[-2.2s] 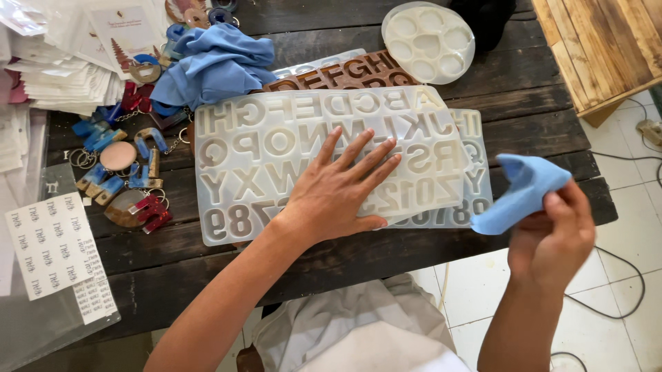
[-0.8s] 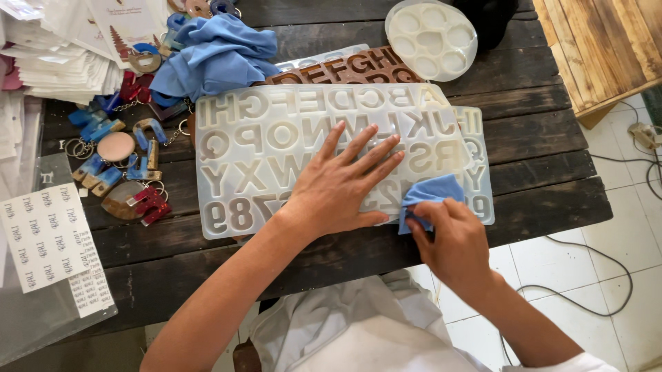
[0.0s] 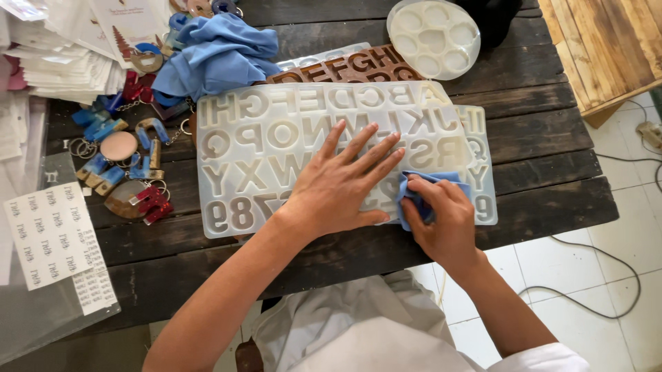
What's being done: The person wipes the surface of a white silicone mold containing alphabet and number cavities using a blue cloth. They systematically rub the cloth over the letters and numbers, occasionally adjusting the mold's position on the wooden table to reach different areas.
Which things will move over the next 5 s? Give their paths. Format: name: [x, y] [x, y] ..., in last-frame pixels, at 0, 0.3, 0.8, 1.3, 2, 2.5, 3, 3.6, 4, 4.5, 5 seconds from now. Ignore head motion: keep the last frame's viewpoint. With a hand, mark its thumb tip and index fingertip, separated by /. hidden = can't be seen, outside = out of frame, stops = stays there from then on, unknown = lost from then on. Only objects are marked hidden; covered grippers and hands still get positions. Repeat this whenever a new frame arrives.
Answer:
small blue cloth: [429, 190] [424, 192] [420, 197] [436, 191] [427, 181] [438, 189] [498, 227] [476, 196] [435, 187] [437, 196] [440, 198]
right hand: [404, 198]/[411, 185] [412, 196]/[418, 185] [423, 193]/[428, 183] [431, 196]/[449, 174] [410, 196]/[408, 179] [412, 208]/[410, 203] [539, 224]/[522, 226] [494, 183]/[487, 180] [417, 192]/[422, 178] [414, 210]/[419, 197] [433, 207]/[434, 202]

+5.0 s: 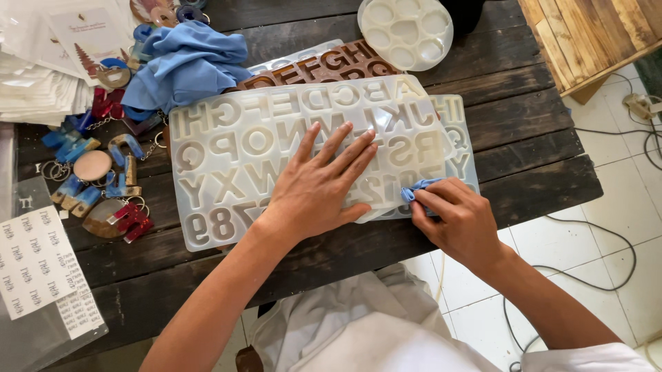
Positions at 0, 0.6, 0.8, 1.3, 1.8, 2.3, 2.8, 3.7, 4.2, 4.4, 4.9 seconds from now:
small blue cloth: [420, 190] [407, 184] [408, 190] [419, 191] [442, 173] [412, 173] [422, 174] [431, 185] [438, 191] [456, 182] [432, 180]
right hand: [414, 200]/[414, 195] [394, 201]/[396, 181] [394, 208]/[397, 194] [407, 206]/[414, 199] [437, 183]/[437, 171] [403, 187]/[409, 170] [407, 190]/[418, 186] [404, 200]/[410, 207] [414, 216]/[419, 208] [441, 195]/[447, 181] [408, 207]/[405, 199]

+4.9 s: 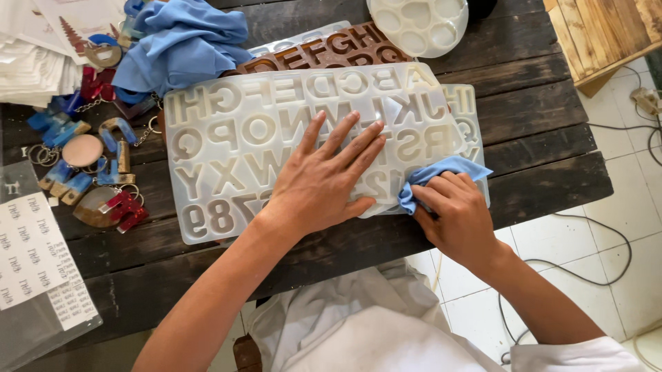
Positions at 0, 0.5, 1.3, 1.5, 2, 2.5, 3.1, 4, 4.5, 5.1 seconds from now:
small blue cloth: [441, 175] [441, 180] [452, 172] [443, 168] [446, 189] [427, 171] [429, 170] [440, 174] [475, 191] [489, 153]
left hand: [374, 199]/[385, 137] [375, 201]/[387, 139] [375, 199]/[387, 136] [375, 199]/[387, 137] [376, 199]/[387, 135] [375, 199]/[386, 136] [375, 202]/[386, 138] [377, 200]/[387, 137] [375, 212]/[384, 136] [357, 198]/[366, 139]
right hand: [414, 202]/[411, 194] [424, 202]/[423, 202] [442, 188]/[446, 167] [432, 194]/[420, 176] [418, 221]/[418, 211] [422, 182]/[416, 166] [419, 185]/[425, 172] [424, 201]/[425, 182] [471, 204]/[486, 219] [452, 170]/[473, 154]

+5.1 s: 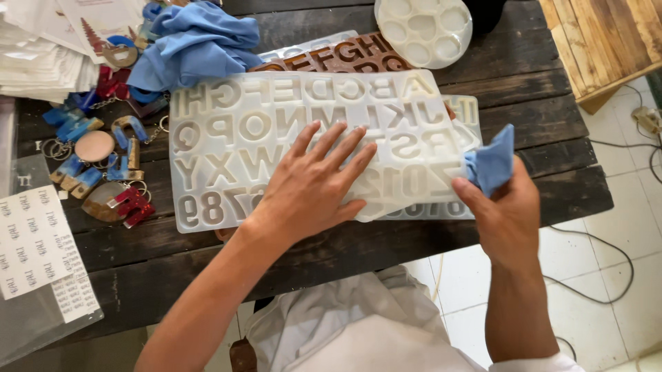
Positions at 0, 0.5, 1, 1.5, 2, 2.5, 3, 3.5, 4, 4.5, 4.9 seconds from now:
small blue cloth: [492, 163] [507, 166] [489, 184] [487, 188] [565, 146] [435, 173] [437, 194] [499, 179] [435, 185] [437, 193] [490, 171]
left hand: [362, 202]/[372, 145] [394, 240]/[403, 210] [397, 209]/[390, 242] [392, 213]/[408, 212] [406, 213]/[407, 185] [400, 213]/[384, 189] [400, 216]/[386, 193] [398, 217]/[390, 191] [395, 215]/[383, 187] [396, 216]/[384, 189] [397, 219]/[386, 193]
right hand: [456, 179]/[476, 164] [459, 188]/[475, 182] [446, 204]/[459, 190] [442, 207]/[461, 206] [529, 171]/[521, 158] [415, 205]/[411, 190] [408, 233]/[411, 239] [534, 194]/[537, 180] [411, 216]/[403, 205] [429, 225]/[418, 221] [510, 190]/[509, 196]

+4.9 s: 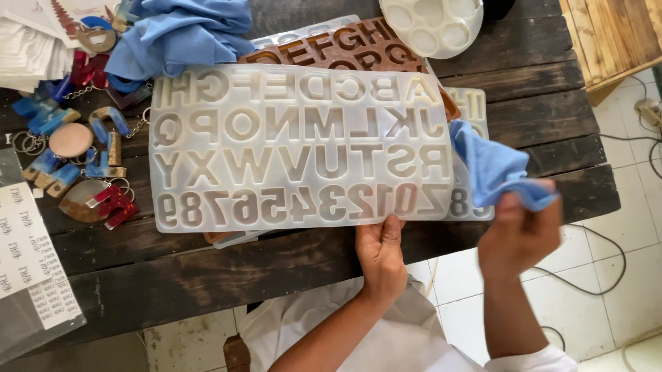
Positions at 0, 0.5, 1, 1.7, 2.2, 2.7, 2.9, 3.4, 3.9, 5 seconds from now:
small blue cloth: [494, 169] [453, 174] [450, 185] [446, 185] [414, 215] [442, 196] [445, 200] [431, 211] [444, 209] [442, 211]
left hand: [394, 219]/[382, 190] [393, 219]/[391, 194] [382, 218]/[383, 189] [380, 216]/[395, 198] [370, 218]/[399, 203] [371, 220]/[387, 196] [362, 224]/[396, 216] [398, 228]/[381, 192] [431, 226]/[422, 190] [418, 215]/[405, 180]
right hand: [515, 191]/[513, 197] [405, 227]/[404, 214] [409, 200]/[418, 204] [389, 210]/[383, 210] [431, 218]/[416, 218] [383, 224]/[380, 209] [382, 225]/[383, 223] [432, 218]/[435, 215] [443, 201]/[443, 197] [440, 195]/[436, 190]

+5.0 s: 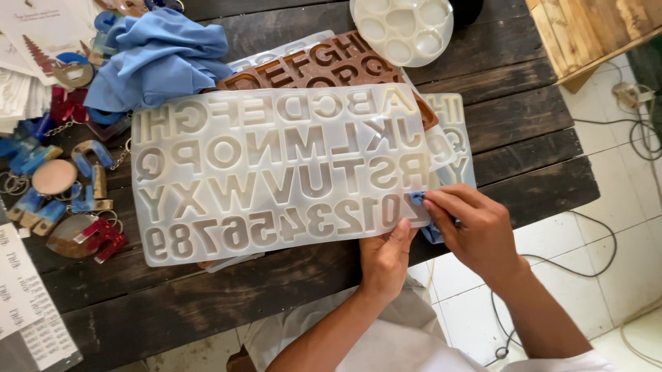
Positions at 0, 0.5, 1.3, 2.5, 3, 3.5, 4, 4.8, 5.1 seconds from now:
small blue cloth: [429, 217] [422, 209] [424, 220] [435, 224] [432, 237] [430, 218] [431, 237] [419, 233] [440, 218]
left hand: [407, 221]/[392, 188] [408, 217]/[406, 189] [405, 214]/[405, 188] [398, 218]/[401, 186] [392, 214]/[401, 187] [391, 218]/[400, 189] [392, 217]/[401, 187] [392, 218]/[392, 184] [395, 220]/[392, 186]
right hand: [426, 202]/[421, 196] [402, 194]/[399, 196] [421, 225]/[418, 223] [421, 211]/[438, 221] [414, 227]/[417, 218] [434, 210]/[437, 201] [425, 230]/[423, 222] [418, 206]/[416, 204] [450, 179]/[462, 184]

